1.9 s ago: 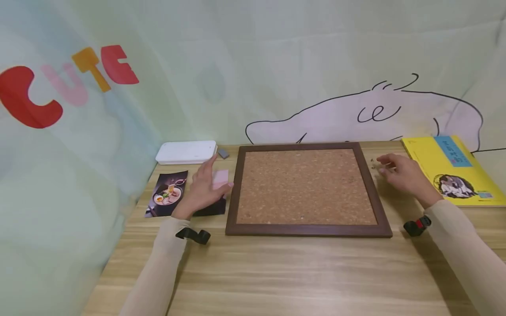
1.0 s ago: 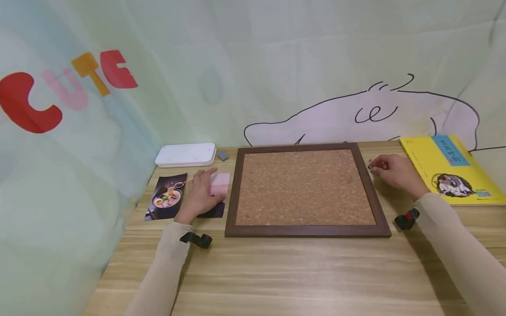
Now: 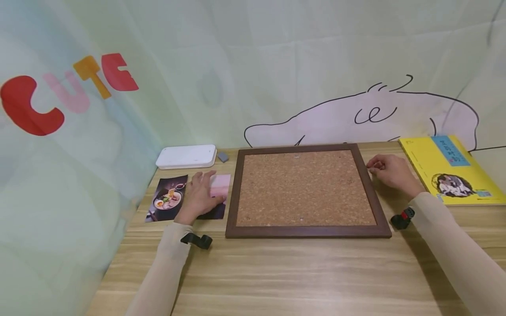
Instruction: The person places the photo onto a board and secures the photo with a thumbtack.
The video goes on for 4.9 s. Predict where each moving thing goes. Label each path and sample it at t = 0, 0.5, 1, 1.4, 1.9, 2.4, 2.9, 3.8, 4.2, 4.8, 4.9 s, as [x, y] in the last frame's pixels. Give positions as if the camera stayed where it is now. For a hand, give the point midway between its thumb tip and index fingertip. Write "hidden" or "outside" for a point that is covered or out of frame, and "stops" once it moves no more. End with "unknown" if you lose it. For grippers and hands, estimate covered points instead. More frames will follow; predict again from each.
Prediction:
pink sunset silhouette photo: [217, 193] [217, 193] [216, 195] [213, 198] [208, 199] [211, 194] [226, 187] [246, 185] [253, 185] [262, 186] [262, 186]
small metal thumbtack: [368, 169] [368, 169] [373, 166] [373, 164] [368, 164] [364, 161] [361, 161] [340, 160] [335, 160] [330, 159] [329, 160]
left hand: [210, 183] [210, 184] [208, 183] [201, 182] [189, 176] [195, 174] [206, 172] [224, 170] [232, 170] [240, 172] [240, 173]
right hand: [357, 168] [356, 169] [362, 166] [362, 164] [356, 163] [352, 161] [349, 161] [329, 161] [323, 161] [319, 159] [318, 160]

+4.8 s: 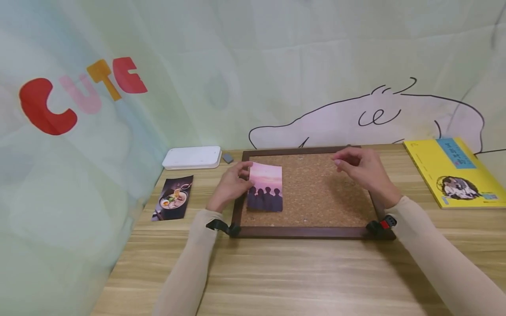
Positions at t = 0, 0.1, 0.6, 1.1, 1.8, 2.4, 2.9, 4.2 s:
small metal thumbtack: [334, 161] [333, 161] [325, 159] [315, 161] [285, 167] [273, 171] [269, 173] [267, 174]
right hand: [323, 161] [322, 161] [314, 159] [303, 161] [277, 167] [264, 170] [260, 173] [258, 174]

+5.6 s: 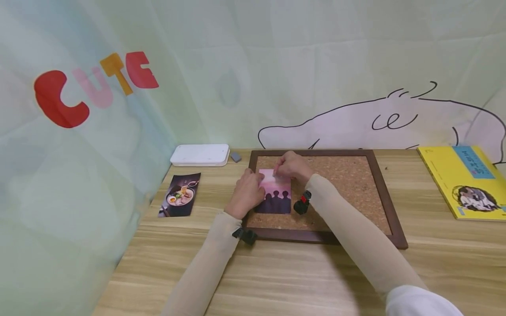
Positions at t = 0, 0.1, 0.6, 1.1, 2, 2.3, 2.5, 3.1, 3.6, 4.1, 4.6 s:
left hand: [254, 182] [254, 182] [254, 182] [252, 179] [214, 170] [200, 169] [190, 170] [179, 180] [177, 185] [176, 188] [175, 189]
right hand: [266, 173] [266, 173] [266, 173] [267, 169] [313, 159] [328, 157] [340, 157] [367, 157] [380, 165] stops

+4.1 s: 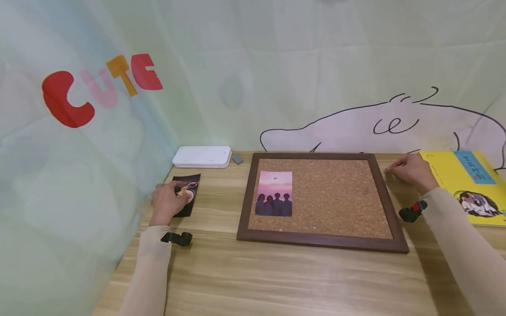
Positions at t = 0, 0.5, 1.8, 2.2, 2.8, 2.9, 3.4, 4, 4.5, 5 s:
dark ramen bowl photo: [185, 196] [186, 196] [191, 194] [201, 188] [236, 184] [240, 184] [251, 183] [261, 183] [273, 185] [287, 186]
small metal thumbtack: [386, 171] [387, 172] [397, 159] [398, 155] [397, 155] [396, 156] [395, 159] [390, 162] [387, 163] [383, 164]
left hand: [177, 189] [176, 190] [174, 186] [182, 180] [211, 176] [215, 176] [224, 176] [233, 175] [245, 177] [259, 178]
right hand: [379, 170] [379, 171] [386, 159] [386, 154] [385, 154] [384, 154] [381, 157] [377, 160] [373, 162] [369, 163]

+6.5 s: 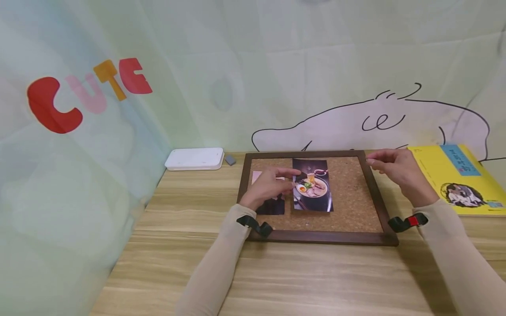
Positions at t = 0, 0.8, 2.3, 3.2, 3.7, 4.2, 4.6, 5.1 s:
dark ramen bowl photo: [312, 185] [329, 187] [344, 188] stops
small metal thumbtack: [367, 160] [365, 159] [358, 160] [351, 166] [344, 172] stops
left hand: [288, 179] [304, 181] [321, 183] [323, 185] stops
right hand: [355, 158] [353, 158] [346, 159] [341, 164] [333, 171] stops

